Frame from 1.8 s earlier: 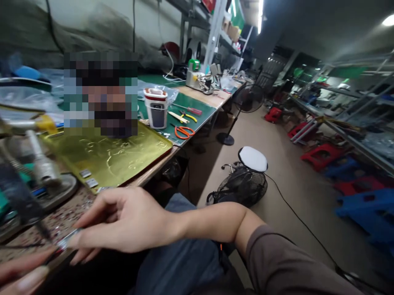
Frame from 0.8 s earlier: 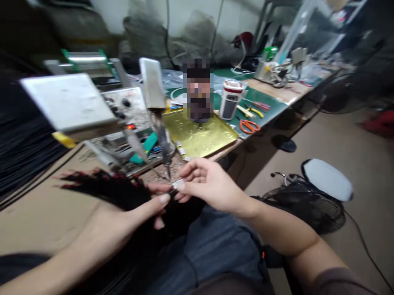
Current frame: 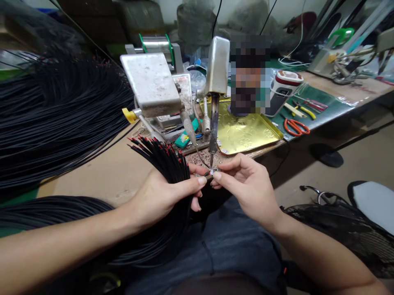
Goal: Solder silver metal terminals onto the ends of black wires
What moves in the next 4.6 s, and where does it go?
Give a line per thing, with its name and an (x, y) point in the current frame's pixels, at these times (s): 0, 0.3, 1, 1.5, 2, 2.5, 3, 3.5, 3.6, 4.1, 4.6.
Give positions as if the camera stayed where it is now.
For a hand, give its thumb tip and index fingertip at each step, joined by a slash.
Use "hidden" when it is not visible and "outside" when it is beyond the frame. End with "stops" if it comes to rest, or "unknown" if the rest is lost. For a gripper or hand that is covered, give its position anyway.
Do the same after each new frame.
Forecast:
bundle of black wires: (174, 170) (173, 170) (174, 170) (173, 170) (174, 170) (174, 171) (174, 170) (175, 172) (175, 172) (178, 179) (188, 189)
silver metal terminal: (214, 171) (213, 172) (214, 171) (213, 171) (213, 171) (213, 172) (213, 172) (213, 173) (214, 173) (219, 183) hidden
left hand: (209, 179)/(206, 175) (210, 178)/(205, 175) (210, 178)/(205, 174) (209, 178)/(205, 174) (210, 179)/(206, 174) (210, 179)/(206, 175) (210, 179)/(206, 174) (209, 181)/(206, 177) (210, 182)/(207, 178) (214, 185)/(209, 191) (220, 206)/(211, 210)
right hand: (211, 176)/(221, 171) (211, 174)/(220, 170) (212, 175)/(221, 170) (212, 175)/(220, 170) (212, 175)/(221, 171) (211, 176)/(220, 172) (210, 178)/(221, 171) (211, 179)/(220, 171) (212, 177)/(221, 172) (216, 186)/(223, 179) (205, 192)/(207, 192)

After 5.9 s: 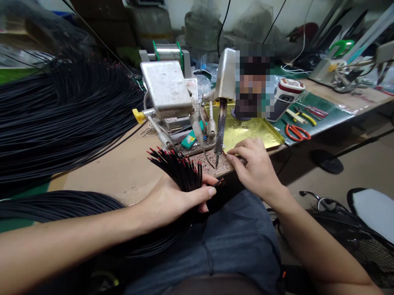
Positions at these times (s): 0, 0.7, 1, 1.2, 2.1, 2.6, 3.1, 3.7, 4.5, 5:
bundle of black wires: (186, 179) (183, 171) (181, 168) stops
silver metal terminal: (225, 153) (222, 166) (220, 168) (220, 169) (219, 168) (219, 167) (219, 167) (219, 167) (218, 171) (219, 171)
left hand: (216, 190)/(213, 185) (214, 181)/(212, 174) (213, 177)/(209, 173) stops
right hand: (230, 156)/(227, 156) (219, 168)/(222, 166) (217, 173)/(223, 166) (217, 174)/(223, 166) (219, 170)/(222, 164) (219, 169)/(222, 163) (219, 169)/(222, 163) (220, 170)/(222, 164) (216, 173)/(223, 169) (218, 173)/(224, 169)

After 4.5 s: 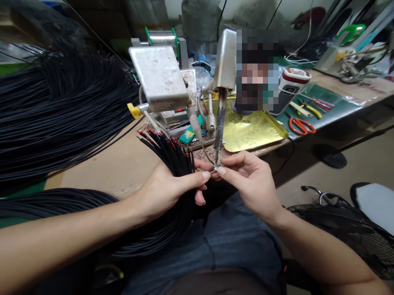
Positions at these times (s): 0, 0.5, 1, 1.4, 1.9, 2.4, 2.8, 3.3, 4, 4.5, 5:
bundle of black wires: (179, 165) (179, 165) (180, 165) (180, 165) (180, 167) (182, 172) (182, 175) (194, 189) (184, 179) stops
left hand: (213, 174)/(209, 172) (213, 174)/(209, 170) (214, 175)/(210, 170) (213, 174)/(209, 170) (215, 175)/(211, 171) (218, 180)/(214, 174) (216, 182)/(214, 179) (224, 205)/(212, 217) (220, 187)/(215, 192) (222, 193)/(216, 194) (219, 193)/(215, 191)
right hand: (216, 169)/(223, 165) (217, 170)/(224, 165) (217, 170)/(224, 166) (217, 170)/(224, 165) (217, 172)/(224, 167) (218, 172)/(225, 168) (228, 177)/(229, 178) (211, 189)/(210, 185) (220, 193)/(228, 186) (234, 135)/(231, 132) (222, 133)/(220, 132)

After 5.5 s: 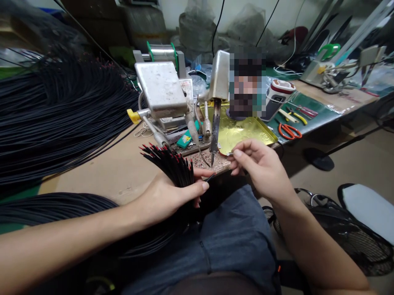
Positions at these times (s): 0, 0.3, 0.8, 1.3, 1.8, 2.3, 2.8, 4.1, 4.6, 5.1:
bundle of black wires: (179, 175) (175, 170) (175, 169) (175, 168) (174, 167) (175, 168) (175, 168) (175, 169) stops
silver metal terminal: (231, 153) (220, 167) (215, 166) (214, 166) (214, 166) (214, 166) (213, 167) (214, 170) stops
left hand: (211, 185)/(211, 176) (210, 177)/(207, 173) (208, 176)/(206, 173) (208, 175)/(205, 173) (208, 176)/(206, 172) (208, 177)/(205, 174) (207, 176)/(204, 173) (209, 179)/(205, 171) stops
right hand: (231, 151)/(234, 154) (214, 171)/(222, 163) (215, 168)/(220, 161) (215, 168)/(219, 162) (214, 168)/(218, 163) (215, 168)/(218, 163) (214, 169)/(218, 164) (213, 172)/(221, 168) stops

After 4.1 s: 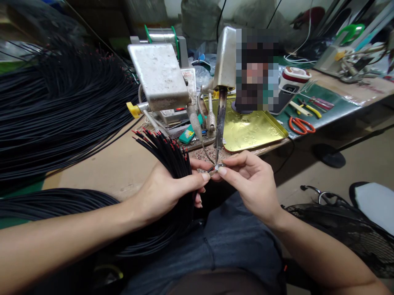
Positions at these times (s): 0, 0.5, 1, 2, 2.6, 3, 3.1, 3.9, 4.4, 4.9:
bundle of black wires: (177, 166) (176, 166) (178, 168) (190, 181) (185, 178) (184, 181) (184, 181) (179, 168) (177, 163) (177, 163)
silver metal terminal: hidden hidden hidden (225, 141) (225, 141) (225, 141) (225, 141) (240, 142) (222, 163) (219, 164)
left hand: (213, 177)/(208, 168) (213, 177)/(208, 170) (213, 178)/(209, 171) (225, 192)/(214, 207) (221, 187)/(213, 191) (220, 193)/(215, 197) (220, 193)/(214, 195) (216, 179)/(214, 172) (215, 172)/(210, 169) (216, 175)/(211, 171)
right hand: (218, 169)/(226, 165) (218, 170)/(225, 166) (217, 172)/(225, 167) (218, 180)/(214, 179) (223, 188)/(231, 183) (218, 190)/(226, 189) (221, 184)/(227, 180) (241, 136)/(241, 138) (218, 167)/(227, 157) (217, 169)/(223, 160)

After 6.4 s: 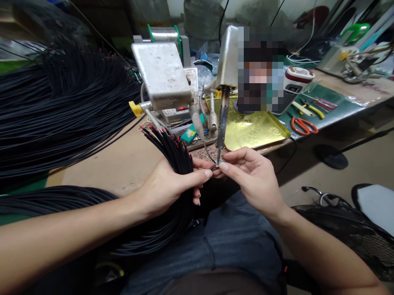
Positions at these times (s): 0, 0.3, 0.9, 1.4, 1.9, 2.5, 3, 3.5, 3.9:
bundle of black wires: (179, 161) (180, 162) (180, 162) (180, 162) (180, 163) (183, 169) (187, 174) (194, 184) (189, 191)
silver metal terminal: (220, 163) (221, 164) (220, 166) (221, 167) (220, 167) (222, 170) (234, 183) hidden hidden
left hand: (218, 174)/(212, 170) (219, 175)/(215, 172) (219, 175)/(213, 170) (219, 176)/(214, 172) (219, 175)/(212, 171) (221, 183)/(217, 176) (223, 189)/(217, 188) (228, 203)/(214, 213) (229, 213)/(217, 214)
right hand: (219, 167)/(225, 160) (216, 171)/(226, 163) (216, 174)/(227, 166) (217, 173)/(228, 166) (215, 177)/(227, 167) (219, 174)/(228, 169) (239, 179)/(237, 182) (215, 189)/(217, 190) unknown

